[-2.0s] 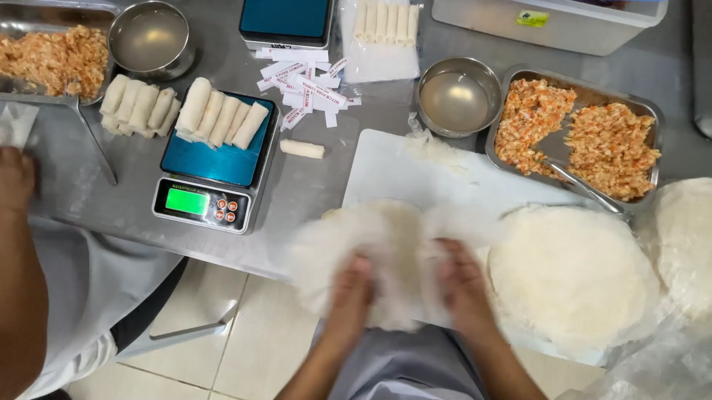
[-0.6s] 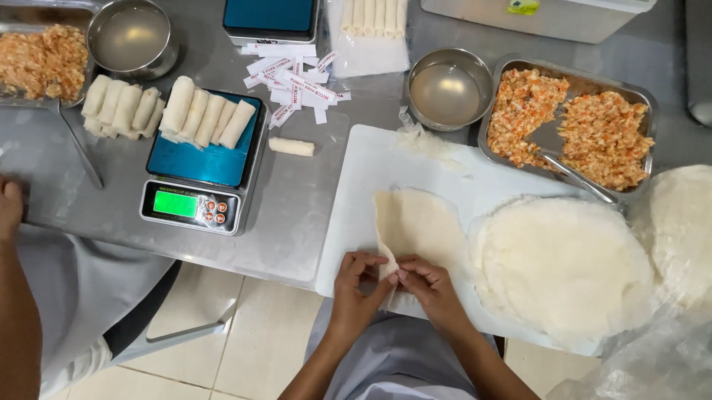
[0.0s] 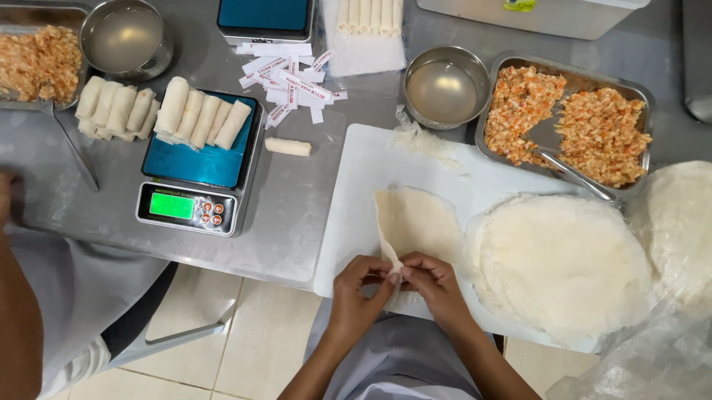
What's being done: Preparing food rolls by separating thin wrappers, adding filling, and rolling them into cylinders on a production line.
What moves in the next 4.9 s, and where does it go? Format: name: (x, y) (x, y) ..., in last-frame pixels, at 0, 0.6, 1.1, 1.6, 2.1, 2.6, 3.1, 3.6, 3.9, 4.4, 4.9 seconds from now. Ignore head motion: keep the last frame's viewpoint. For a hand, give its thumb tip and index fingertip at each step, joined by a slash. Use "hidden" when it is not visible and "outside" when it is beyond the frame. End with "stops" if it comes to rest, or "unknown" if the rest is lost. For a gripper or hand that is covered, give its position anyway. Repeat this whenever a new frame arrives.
thin white wrapper sheet: (417, 236) (417, 236) (420, 237) (379, 241) (392, 235) (394, 242) (392, 251) (385, 251) (380, 256) (387, 262) (371, 257)
left hand: (397, 276)/(394, 270) (387, 270)/(389, 272) (384, 263)/(387, 262) (325, 257)/(334, 259) (361, 258)/(370, 261) (365, 267)/(368, 231) (370, 257)/(378, 262) (371, 253)/(361, 275) (354, 243)/(352, 275) (365, 252)/(369, 259) (368, 269)/(336, 205)
right hand: (404, 268)/(396, 272) (402, 270)/(398, 272) (406, 272)/(404, 278) (439, 243)/(443, 259) (397, 258)/(406, 268) (398, 261)/(391, 263) (389, 252)/(391, 264) (378, 270)/(402, 287) (392, 265)/(395, 282) (402, 256)/(420, 281) (392, 281)/(380, 275)

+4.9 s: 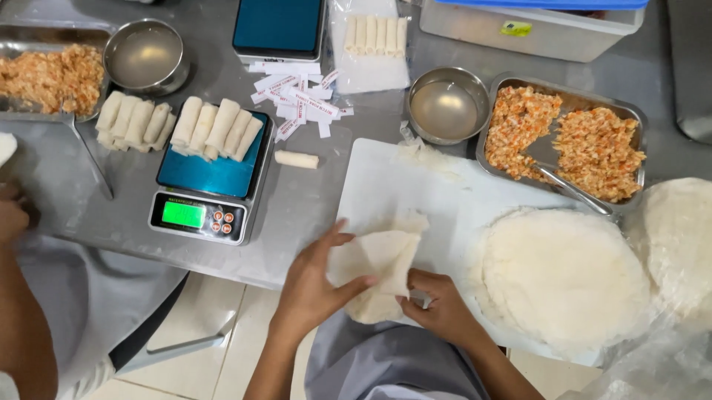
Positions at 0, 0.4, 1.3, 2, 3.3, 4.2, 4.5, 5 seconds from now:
thin white wrapper sheet: (376, 270) (386, 270) (606, 251) (452, 247) (389, 266) (397, 263) (400, 261) (407, 264)
thin white wrapper sheet: hidden hidden (264, 276) (389, 237) stops
left hand: (373, 282)/(342, 219) (390, 266)/(380, 268) (217, 257)/(222, 292) (344, 265)/(342, 241) (389, 274)/(386, 272) (398, 274)/(395, 278) (390, 270)/(389, 279) (384, 266)/(386, 272)
right hand: (396, 294)/(385, 288) (394, 300)/(396, 258) (598, 264)/(594, 276) (475, 267)/(494, 263) (397, 271)/(388, 275) (404, 274)/(398, 279) (406, 274)/(402, 274) (412, 262)/(414, 262)

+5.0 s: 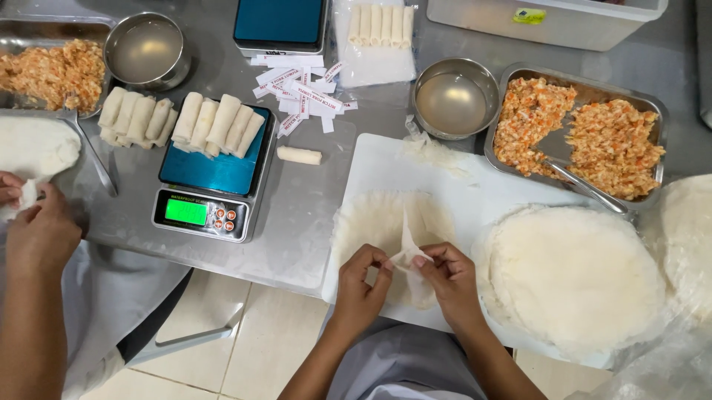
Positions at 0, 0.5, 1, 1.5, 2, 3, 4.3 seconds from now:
thin white wrapper sheet: (412, 261) (405, 244) (403, 251) (417, 267) (432, 278) (469, 292) (445, 296)
left hand: (387, 263)/(389, 269) (367, 245)/(365, 262) (374, 261)/(367, 241) (397, 255)/(399, 250) (391, 259)/(389, 255) (462, 306)/(458, 289) (421, 255)/(413, 262)
right hand: (417, 258)/(419, 258) (442, 252)/(441, 259) (427, 250)/(420, 243) (435, 270)/(430, 264) (446, 249)/(457, 269) (471, 266)/(457, 269) (450, 262)/(468, 284)

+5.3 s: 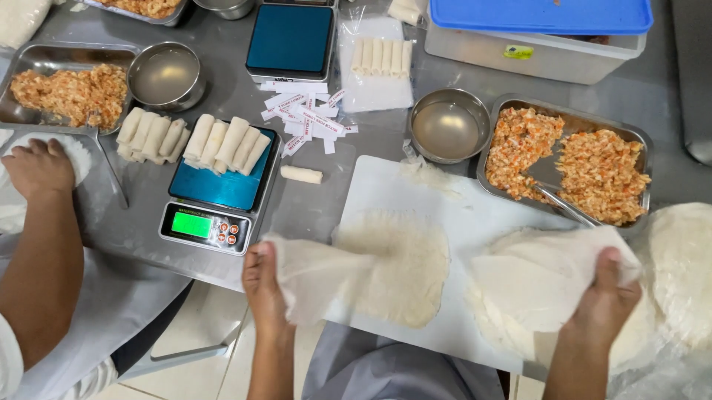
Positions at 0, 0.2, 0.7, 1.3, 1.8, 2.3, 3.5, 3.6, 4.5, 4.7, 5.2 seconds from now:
thin white wrapper sheet: (551, 276) (545, 265) (469, 300) (404, 268) (420, 267) (404, 280) (398, 303) (396, 300) (402, 300) stops
thin white wrapper sheet: (315, 278) (297, 271) (367, 259) hidden hidden hidden hidden hidden hidden hidden hidden
left hand: (267, 248)/(270, 252) (299, 260)/(296, 249) (339, 261)/(338, 244) (361, 263)/(359, 253) (394, 286)/(385, 273) (391, 283)/(395, 286) (374, 274)/(387, 267) (362, 271)/(376, 267) (386, 272)/(394, 275) (377, 271)/(359, 295) (371, 272)/(349, 296)
right hand: (609, 249)/(607, 252) (558, 257)/(564, 263) (514, 274)/(538, 265) (416, 288)/(418, 270) (394, 276)/(394, 288) (414, 288)/(407, 256) (401, 266)/(410, 269) (411, 259)/(417, 268) (385, 274)/(401, 282) (404, 261)/(409, 272) (419, 253)/(419, 261)

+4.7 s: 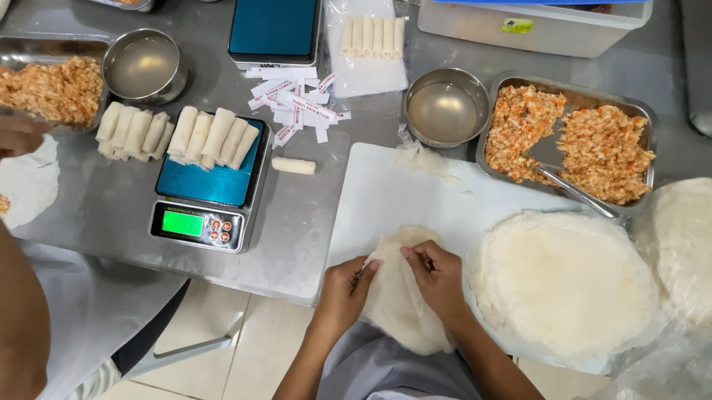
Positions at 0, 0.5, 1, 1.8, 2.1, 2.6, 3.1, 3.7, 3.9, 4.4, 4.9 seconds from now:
thin white wrapper sheet: (405, 289) (404, 289) (401, 287) (408, 283) (404, 287) (404, 281) (400, 282) (402, 285) (405, 280) (406, 278) (386, 266)
left hand: (376, 263)/(359, 289) (370, 265)/(349, 291) (365, 263)/(376, 256) (389, 265)/(398, 260) (397, 264)/(406, 259) (385, 259)/(396, 259) (385, 257)/(398, 260) (395, 264)/(381, 288) (398, 262)/(386, 289) (395, 262)/(390, 284) (369, 269)/(348, 220)
right hand: (404, 252)/(409, 262) (419, 243)/(418, 250) (415, 252)/(411, 249) (418, 258)/(416, 259) (402, 259)/(402, 260) (424, 242)/(427, 265) (406, 259)/(431, 278) (405, 265)/(417, 279) (409, 262)/(417, 268) (420, 259)/(410, 253) (429, 252)/(425, 249)

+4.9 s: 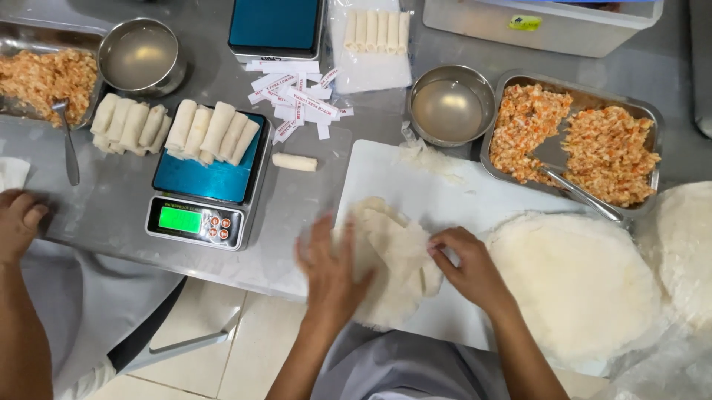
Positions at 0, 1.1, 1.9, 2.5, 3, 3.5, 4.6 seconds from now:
thin white wrapper sheet: (389, 264) (441, 264) (432, 272) (412, 278) (625, 295) hidden hidden
thin white wrapper sheet: hidden hidden hidden hidden (345, 258) (576, 284) (439, 246)
left hand: (372, 267)/(351, 217) (386, 232)/(397, 231) (420, 263)/(420, 236) (417, 264)/(400, 249) (344, 224)/(348, 239) (592, 319)/(583, 270) (393, 256)/(390, 238)
right hand: (432, 250)/(428, 248) (492, 258)/(493, 264) (442, 280)/(434, 271) (428, 271)/(428, 273) (665, 284)/(657, 260) unknown

